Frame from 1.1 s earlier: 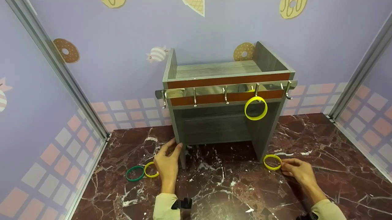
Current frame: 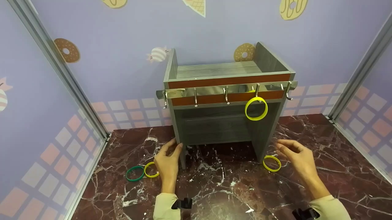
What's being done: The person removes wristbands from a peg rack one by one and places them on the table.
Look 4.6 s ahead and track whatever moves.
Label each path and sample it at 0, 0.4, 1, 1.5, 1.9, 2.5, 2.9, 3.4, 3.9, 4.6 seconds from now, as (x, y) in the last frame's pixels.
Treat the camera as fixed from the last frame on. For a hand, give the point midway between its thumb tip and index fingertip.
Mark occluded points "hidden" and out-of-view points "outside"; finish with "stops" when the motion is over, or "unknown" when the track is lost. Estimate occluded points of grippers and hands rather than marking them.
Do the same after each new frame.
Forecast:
yellow wristband: (256, 109) (256, 109) (256, 109) (256, 109) (257, 109) (256, 108) (259, 107) (262, 109) (268, 118) (277, 130)
right hand: (275, 140) (269, 131) (261, 121) (261, 114) (261, 113) (265, 108) (268, 105) (272, 106) (278, 115) (288, 129)

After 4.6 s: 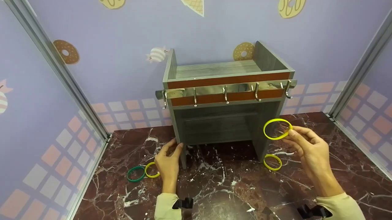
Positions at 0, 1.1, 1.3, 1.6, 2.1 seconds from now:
yellow wristband: (277, 129) (291, 143) (290, 146) (291, 150) (290, 155)
right hand: (288, 127) (298, 142) (298, 144) (298, 149) (297, 154)

